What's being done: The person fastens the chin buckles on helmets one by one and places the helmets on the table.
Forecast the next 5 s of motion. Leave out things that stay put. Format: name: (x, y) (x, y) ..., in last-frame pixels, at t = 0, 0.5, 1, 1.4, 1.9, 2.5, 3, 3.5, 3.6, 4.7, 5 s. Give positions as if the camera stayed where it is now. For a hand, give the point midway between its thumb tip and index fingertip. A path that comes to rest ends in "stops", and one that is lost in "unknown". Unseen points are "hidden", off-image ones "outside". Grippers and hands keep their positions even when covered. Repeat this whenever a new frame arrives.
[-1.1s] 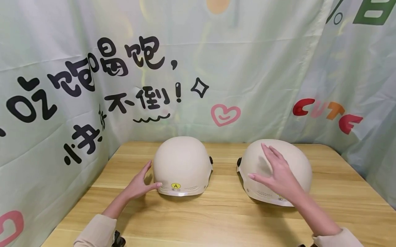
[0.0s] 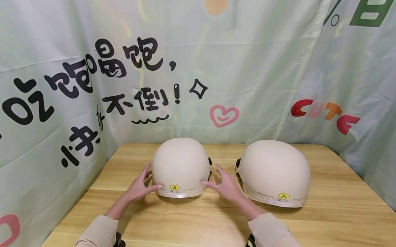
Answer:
cream helmet with chin strap: (181, 167) (181, 168) (181, 168) (181, 168) (182, 167) (180, 160) (181, 150) (182, 148) (182, 148) (182, 166) (180, 166)
left hand: (158, 174) (158, 176) (159, 177) (159, 177) (157, 175) (155, 167) (155, 154) (156, 146) stops
right hand: (214, 173) (208, 176) (205, 177) (205, 177) (208, 177) (209, 169) (210, 155) (214, 146) stops

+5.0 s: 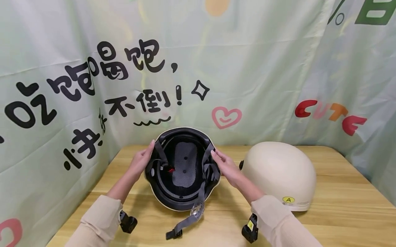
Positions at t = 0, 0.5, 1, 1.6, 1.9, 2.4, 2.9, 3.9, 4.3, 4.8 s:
left hand: (157, 148) (155, 146) (157, 149) (158, 148) (167, 149) (179, 157) (182, 170) (180, 175) (179, 176) (183, 173)
right hand: (216, 150) (213, 150) (212, 152) (212, 159) (215, 160) (216, 158) (215, 153) (209, 150) (210, 150) (213, 150)

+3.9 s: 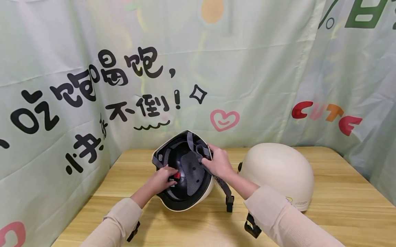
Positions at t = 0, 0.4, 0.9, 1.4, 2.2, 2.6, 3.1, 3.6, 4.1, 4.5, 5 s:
left hand: (179, 178) (178, 179) (183, 176) (183, 171) (183, 160) stops
right hand: (207, 152) (208, 152) (211, 152) (215, 154) (220, 160) (219, 162) (225, 162) (233, 185) (234, 205) (232, 215) (234, 217)

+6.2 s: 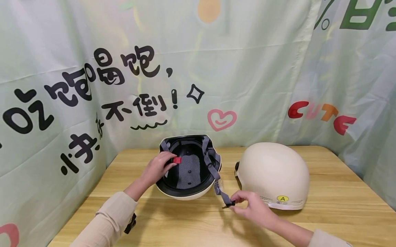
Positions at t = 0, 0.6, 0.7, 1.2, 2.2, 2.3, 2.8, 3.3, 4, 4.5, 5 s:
right hand: (233, 208) (230, 183) (228, 179) (221, 167) (204, 151) (202, 152) (198, 155) (194, 158) (192, 159) stops

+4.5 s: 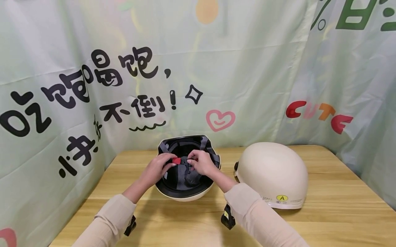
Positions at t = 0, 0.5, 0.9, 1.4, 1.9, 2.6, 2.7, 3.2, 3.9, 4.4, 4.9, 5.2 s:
right hand: (191, 161) (190, 161) (189, 162) (188, 163) (189, 164) (189, 165) (188, 164) (190, 165) (189, 167) (188, 168) (191, 159) (198, 150)

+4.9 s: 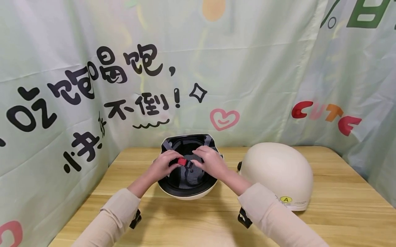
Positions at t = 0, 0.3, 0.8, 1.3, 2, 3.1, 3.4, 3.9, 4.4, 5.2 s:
cream helmet with chin strap: (188, 167) (189, 167) (188, 167) (188, 167) (188, 168) (191, 162) (193, 158) (192, 150) (191, 146) (192, 150)
left hand: (185, 162) (183, 160) (160, 142) (164, 145) (164, 143) (163, 142) (166, 142) (164, 140) (164, 143) (164, 153)
right hand: (194, 157) (201, 148) (220, 139) (215, 149) (215, 147) (219, 135) (220, 139) (221, 138) (219, 140) (221, 150)

